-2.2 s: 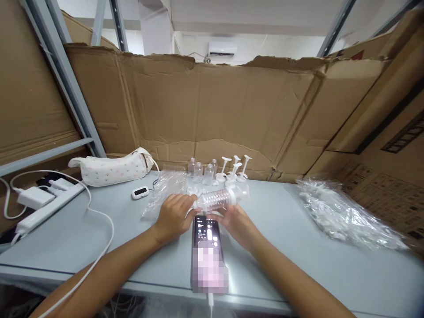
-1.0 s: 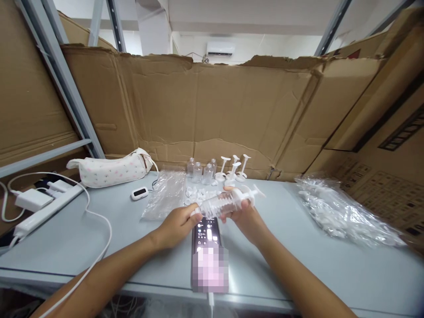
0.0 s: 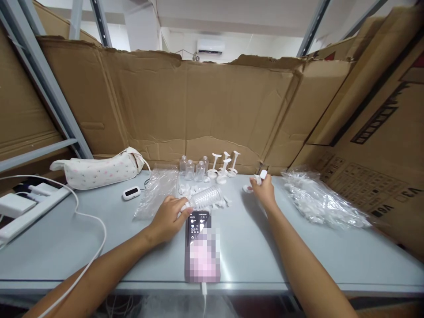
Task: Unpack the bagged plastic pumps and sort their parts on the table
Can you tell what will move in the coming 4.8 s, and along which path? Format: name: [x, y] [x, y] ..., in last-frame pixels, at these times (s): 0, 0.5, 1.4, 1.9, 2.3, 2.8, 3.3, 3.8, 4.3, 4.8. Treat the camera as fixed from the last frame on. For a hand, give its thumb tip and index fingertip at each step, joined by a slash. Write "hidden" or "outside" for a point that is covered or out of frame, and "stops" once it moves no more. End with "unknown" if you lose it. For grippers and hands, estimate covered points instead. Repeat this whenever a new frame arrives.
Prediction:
white pump plunger with collar: [256, 181] [250, 179] [255, 180] [245, 175] stops
clear ribbed pump barrel: [205, 199] [210, 206] [213, 210] [210, 209] [210, 207] [204, 201] [199, 219] [200, 218] [207, 207] [202, 216]
small white nozzle cap: [186, 207] [189, 213] [190, 216] [190, 215] [191, 213] [186, 207] [186, 206] [186, 205] [186, 204] hidden
left hand: [191, 207]/[186, 215] [194, 214]/[188, 221] [196, 220]/[192, 222] [195, 217]/[192, 218] [194, 215]/[193, 214] [191, 210]/[190, 206] [185, 214]/[179, 220] [182, 200]/[173, 216] [188, 208]/[189, 203] [181, 206]/[180, 215]
right hand: [251, 178]/[255, 176] [249, 187]/[251, 188] [251, 184]/[257, 184] [242, 188]/[247, 180] [246, 187]/[251, 180] [221, 195]/[212, 194] [207, 217]/[207, 219] [203, 226]/[202, 209] [208, 218]/[209, 203] [202, 227]/[202, 210]

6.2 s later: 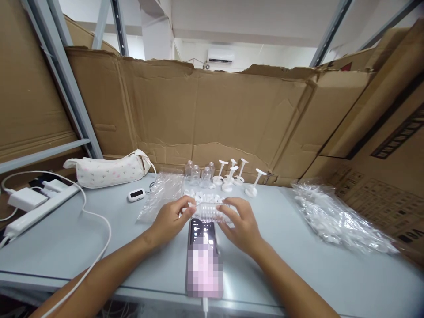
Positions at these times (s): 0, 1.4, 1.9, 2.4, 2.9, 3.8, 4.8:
clear ribbed pump barrel: [211, 212] [228, 198] [229, 188] [196, 175] stops
small white nozzle cap: [191, 207] [196, 199] hidden hidden hidden hidden hidden
left hand: [194, 206]/[192, 211] [196, 201]/[200, 195] [194, 207]/[195, 200] [195, 216]/[197, 209] [194, 214]/[197, 210] [194, 216]/[197, 213] [194, 215]/[195, 214]
right hand: [221, 215]/[216, 208] [225, 202]/[231, 192] [226, 193]/[231, 182] [192, 182]/[197, 175] [189, 179]/[197, 180] [212, 192]/[213, 187] [255, 193]/[257, 187]

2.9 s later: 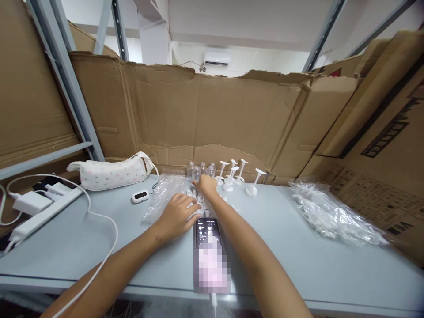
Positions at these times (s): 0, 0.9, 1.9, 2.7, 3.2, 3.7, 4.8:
clear plastic bag: hidden hidden hidden [308, 206] [288, 156] [223, 188] [213, 210]
assembled clear and white pump: hidden hidden hidden [309, 208] [298, 165] [234, 189] [222, 214]
bunch of small white nozzles: hidden hidden hidden hidden [282, 150] hidden [238, 237]
left hand: [199, 214]/[201, 210] [200, 215]/[201, 212] [199, 215]/[200, 213] [199, 214]/[200, 213] [200, 214]/[203, 210] [202, 220]/[212, 206] [191, 205]/[199, 200]
right hand: [192, 180]/[198, 181] [214, 192]/[214, 188] [256, 192]/[257, 186] [311, 196]/[324, 208] [306, 183]/[311, 176] [241, 198]/[243, 188] [233, 224]/[230, 208]

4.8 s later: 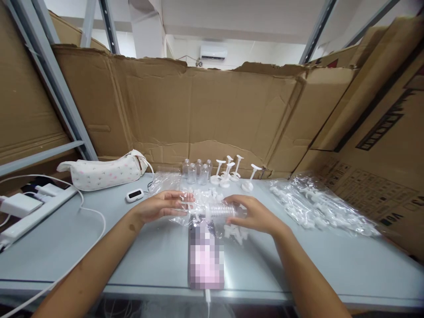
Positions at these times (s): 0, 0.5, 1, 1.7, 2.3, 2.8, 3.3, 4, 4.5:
clear plastic bag: [207, 208] [208, 212] [216, 194] [225, 179] [237, 174] [240, 170] [234, 167] [268, 159] [271, 164]
assembled clear and white pump: [215, 211] [210, 211] [205, 190] [199, 187] [195, 188] [189, 187] [188, 188] [202, 202] [206, 196]
bunch of small white nozzles: [233, 232] [228, 229] [237, 207] [249, 178] [264, 172] [261, 169] [216, 198] hidden hidden
left hand: [184, 203]/[192, 197] [192, 221]/[198, 205] [190, 201]/[192, 189] [187, 196]/[188, 186] [179, 194]/[185, 186] [173, 192]/[179, 184] [173, 193]/[179, 185] [186, 203]/[193, 195] [197, 199]/[199, 193]
right hand: [227, 220]/[224, 205] [220, 220]/[217, 201] [236, 189]/[267, 164] [255, 181]/[256, 183] [275, 175]/[276, 177] [280, 168]/[278, 168] [273, 162]/[269, 162] [305, 163]/[307, 163] [302, 176]/[306, 175]

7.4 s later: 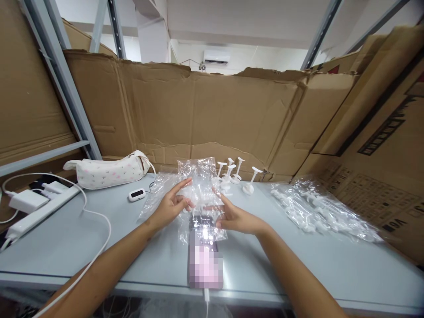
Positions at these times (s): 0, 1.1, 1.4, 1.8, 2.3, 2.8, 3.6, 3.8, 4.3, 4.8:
clear plastic bag: [201, 199] [199, 221] [195, 232] [196, 243] [204, 245] [204, 227] [207, 208] [205, 202] [203, 193] [198, 185]
left hand: [191, 199]/[191, 178] [197, 208]/[192, 179] [197, 207]/[194, 179] [198, 212]/[196, 182] [198, 211]/[196, 182] [199, 216]/[200, 186] [200, 216]/[194, 179] [198, 210]/[196, 184] [198, 208]/[204, 194] [197, 209]/[197, 186]
right hand: [217, 225]/[213, 188] [222, 202]/[223, 176] [219, 204]/[213, 186] [218, 207]/[210, 188] [219, 207]/[212, 187] [222, 202]/[216, 182] [224, 201]/[218, 181] [220, 205]/[214, 184] [218, 204]/[211, 187] [217, 211]/[210, 188]

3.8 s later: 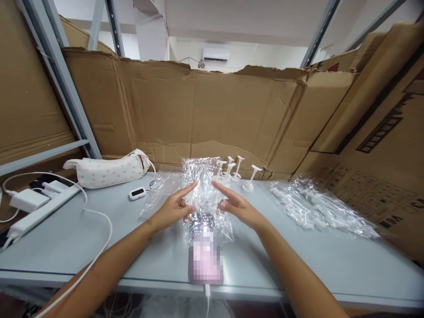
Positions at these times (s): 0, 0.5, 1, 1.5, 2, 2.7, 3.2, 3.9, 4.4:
clear plastic bag: [205, 200] [203, 191] [198, 183] [199, 182] [189, 174] [163, 196] [164, 193] stops
assembled clear and white pump: hidden hidden hidden hidden hidden [213, 194] [209, 194] [235, 178] [225, 193]
left hand: [198, 208]/[196, 183] [198, 206]/[204, 193] [197, 207]/[197, 184] [198, 214]/[197, 183] [185, 195]/[183, 173] [150, 205]/[150, 196] [150, 199]/[152, 190] [201, 202]/[201, 198] [200, 206]/[199, 205]
right hand: [220, 203]/[214, 183] [218, 202]/[211, 185] [217, 209]/[210, 186] [217, 204]/[211, 185] [217, 205]/[212, 184] [220, 196]/[218, 186] [214, 200]/[210, 187] [229, 188]/[235, 177] [223, 199]/[213, 193]

